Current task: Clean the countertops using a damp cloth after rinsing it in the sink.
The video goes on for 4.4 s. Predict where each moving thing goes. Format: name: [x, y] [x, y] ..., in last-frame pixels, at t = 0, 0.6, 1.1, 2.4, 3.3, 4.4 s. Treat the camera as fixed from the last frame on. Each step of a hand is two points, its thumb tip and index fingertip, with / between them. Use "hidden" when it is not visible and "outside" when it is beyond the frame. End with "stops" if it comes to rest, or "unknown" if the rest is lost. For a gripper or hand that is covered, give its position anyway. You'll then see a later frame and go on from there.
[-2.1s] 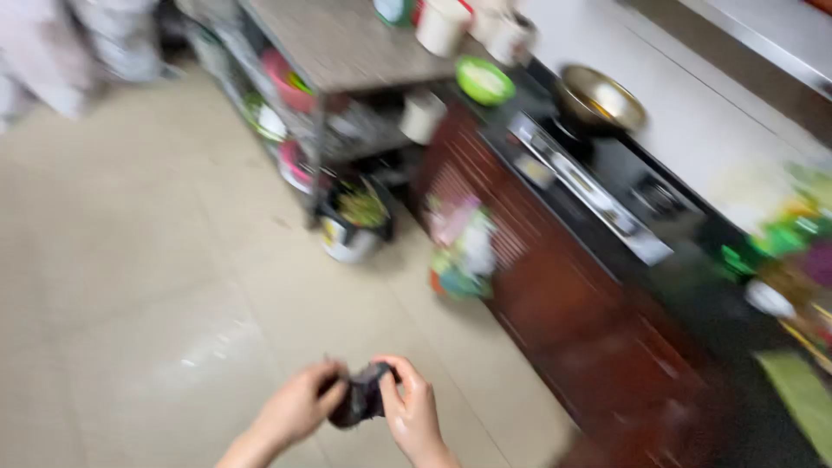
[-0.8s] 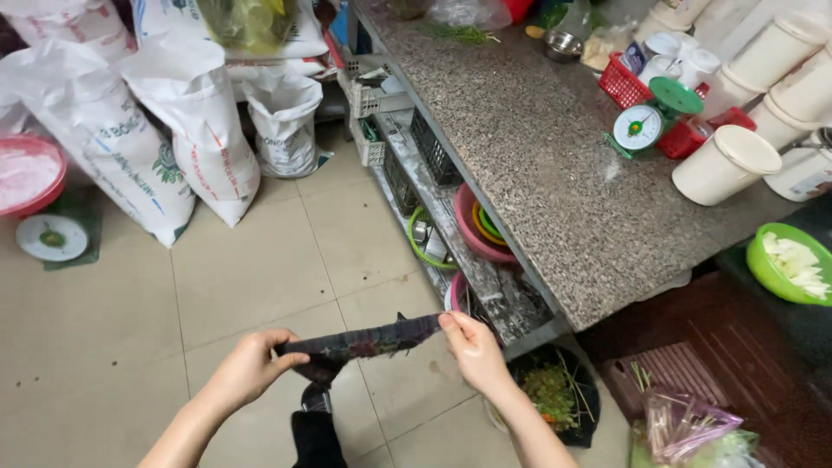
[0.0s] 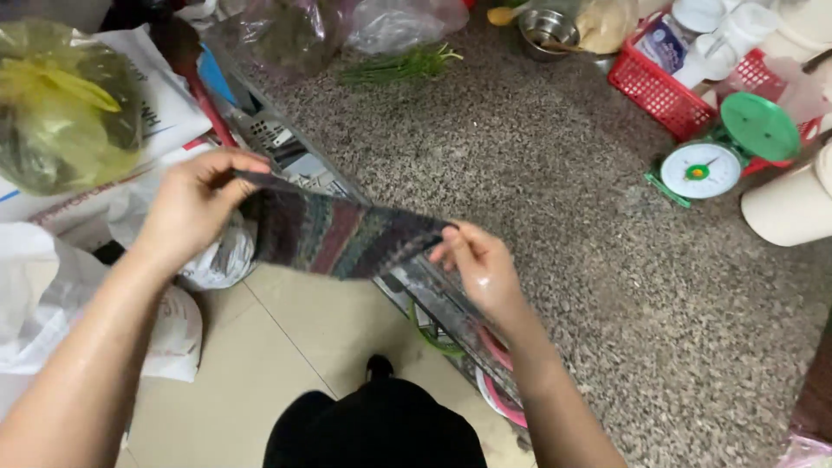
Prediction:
dark patterned cloth: [338, 234] [321, 158] [339, 143] [541, 226] [600, 226] [652, 267]
left hand: [254, 183]/[260, 171] [253, 159]/[260, 164] [299, 125]/[304, 107] [412, 146]/[430, 110] [408, 143]/[427, 107] [396, 147]/[405, 122]
right hand: [446, 233]/[430, 236] [337, 208]/[335, 231] [303, 134]/[346, 139] [526, 219]/[546, 213] [587, 207]/[609, 214] [654, 256]/[671, 261]

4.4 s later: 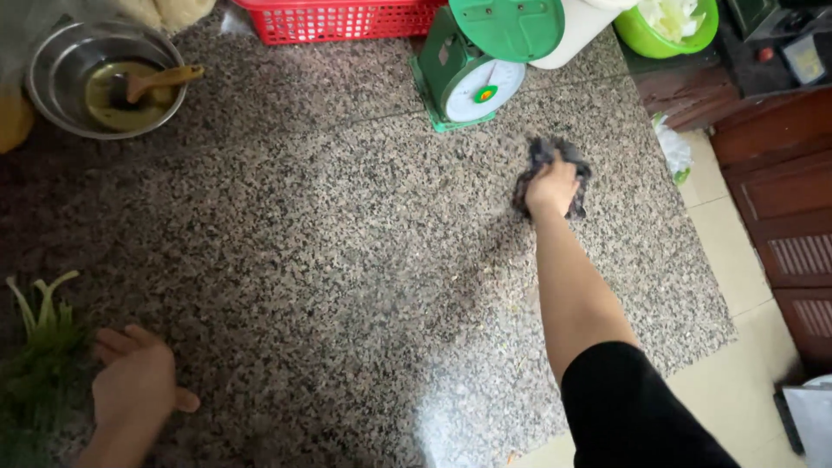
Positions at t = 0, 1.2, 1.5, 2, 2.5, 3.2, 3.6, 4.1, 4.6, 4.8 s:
dark patterned cloth: [551, 175] [360, 445] [408, 460] [470, 453] [729, 268] [464, 451] [585, 286] [704, 209] [748, 246] [651, 286]
left hand: [186, 387]/[128, 339] [201, 374]/[140, 316] [198, 376]/[135, 321] [411, 375]/[373, 324] [406, 352]/[366, 309] [381, 354]/[372, 327] [409, 356]/[401, 339] [537, 339]/[523, 318] [472, 363]/[448, 347] [457, 380]/[431, 363]
right hand: [544, 163]/[557, 150] outside/[344, 466] outside outside [736, 282]/[718, 263] outside [572, 318]/[558, 290] [705, 231]/[696, 213] [761, 232]/[762, 214] [656, 288]/[648, 285]

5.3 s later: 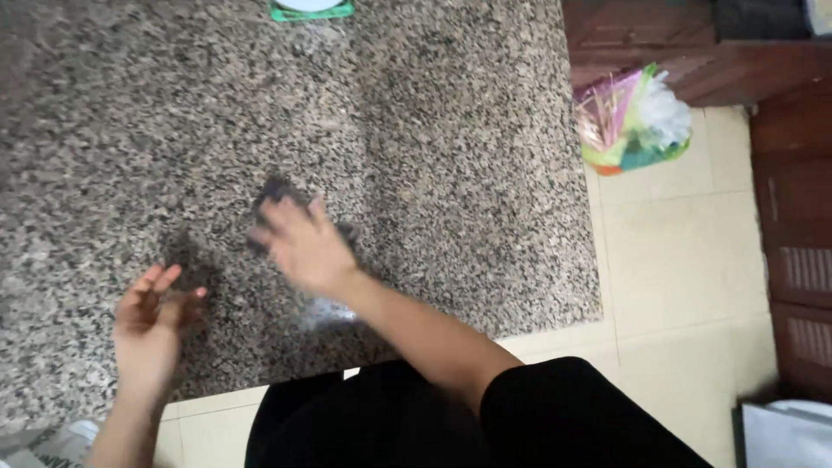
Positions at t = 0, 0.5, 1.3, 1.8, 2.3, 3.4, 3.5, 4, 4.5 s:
dark patterned cloth: [277, 211] [614, 206] [320, 33] [623, 195] [422, 70] [611, 251] [633, 255] [537, 254] [416, 253]
left hand: [176, 298]/[161, 273] [229, 207]/[218, 180] [253, 191]/[209, 131] [245, 196]/[199, 136] [249, 199]/[202, 138] [243, 190]/[188, 129] [247, 195]/[204, 149] [125, 402]/[92, 374] [140, 379]/[117, 353]
right hand: [271, 249]/[255, 228] [617, 209]/[621, 185] [316, 76]/[299, 38] [640, 183]/[642, 175] [398, 73]/[399, 53] [618, 234]/[628, 224] [650, 251]/[658, 242] [277, 317]/[267, 308] [405, 290]/[394, 254]

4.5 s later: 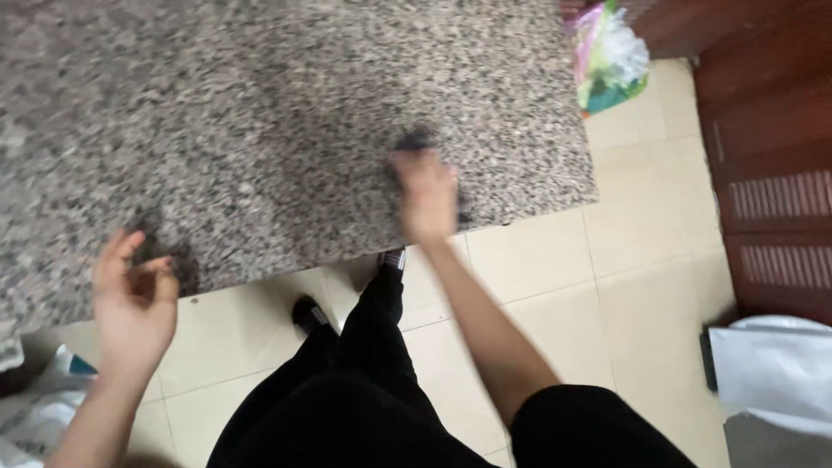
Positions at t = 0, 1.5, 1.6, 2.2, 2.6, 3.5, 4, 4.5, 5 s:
dark patterned cloth: [419, 153] [751, 298] [773, 301] outside outside outside outside outside outside
left hand: [161, 269]/[138, 240] [723, 259]/[717, 256] [767, 264]/[750, 264] outside outside outside outside outside outside
right hand: [410, 191]/[398, 157] [776, 315]/[781, 298] [795, 316]/[799, 300] outside outside outside outside outside outside

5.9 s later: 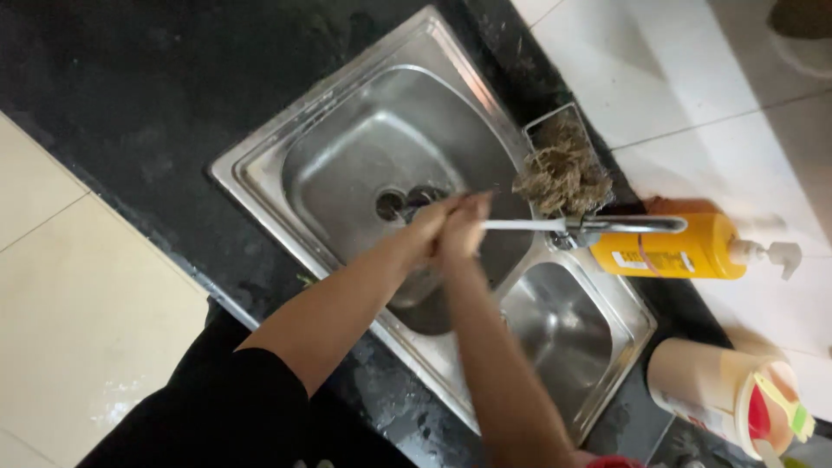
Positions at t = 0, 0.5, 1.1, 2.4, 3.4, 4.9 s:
dark patterned cloth: [419, 203] [431, 203] [414, 218] [411, 202] [436, 186] [407, 191]
left hand: [458, 206]/[472, 203] [458, 195]/[475, 203] [428, 166]/[456, 189] [400, 181]/[398, 173] [419, 164]/[428, 156] [432, 179]/[454, 193]
right hand: [482, 209]/[475, 202] [456, 203]/[478, 193] [386, 230]/[410, 212] [446, 193]/[448, 180] [442, 224]/[443, 198] [459, 172]/[462, 162]

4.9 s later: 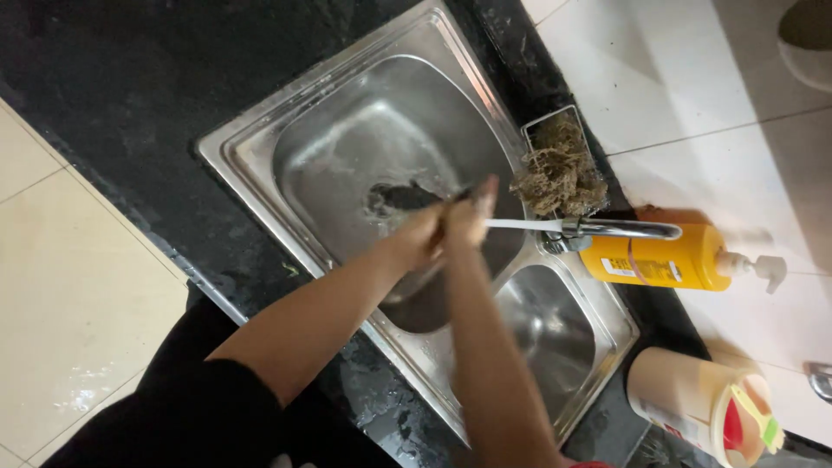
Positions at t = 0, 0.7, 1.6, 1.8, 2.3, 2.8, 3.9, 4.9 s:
dark patterned cloth: [419, 199] [458, 213] [447, 194] [458, 208] [432, 205] [449, 213] [456, 236] [458, 178]
left hand: [448, 191]/[468, 209] [436, 161]/[475, 185] [458, 207]/[472, 208] [466, 203]/[463, 215] [432, 186]/[436, 198] [444, 208]/[455, 207] [478, 247]/[496, 255] [489, 183]/[486, 194]
right hand: [473, 187]/[476, 177] [452, 212]/[472, 205] [460, 199]/[470, 191] [492, 196]/[484, 205] [431, 220]/[440, 205] [467, 165]/[472, 177] [460, 207]/[434, 204] [566, 247]/[575, 246]

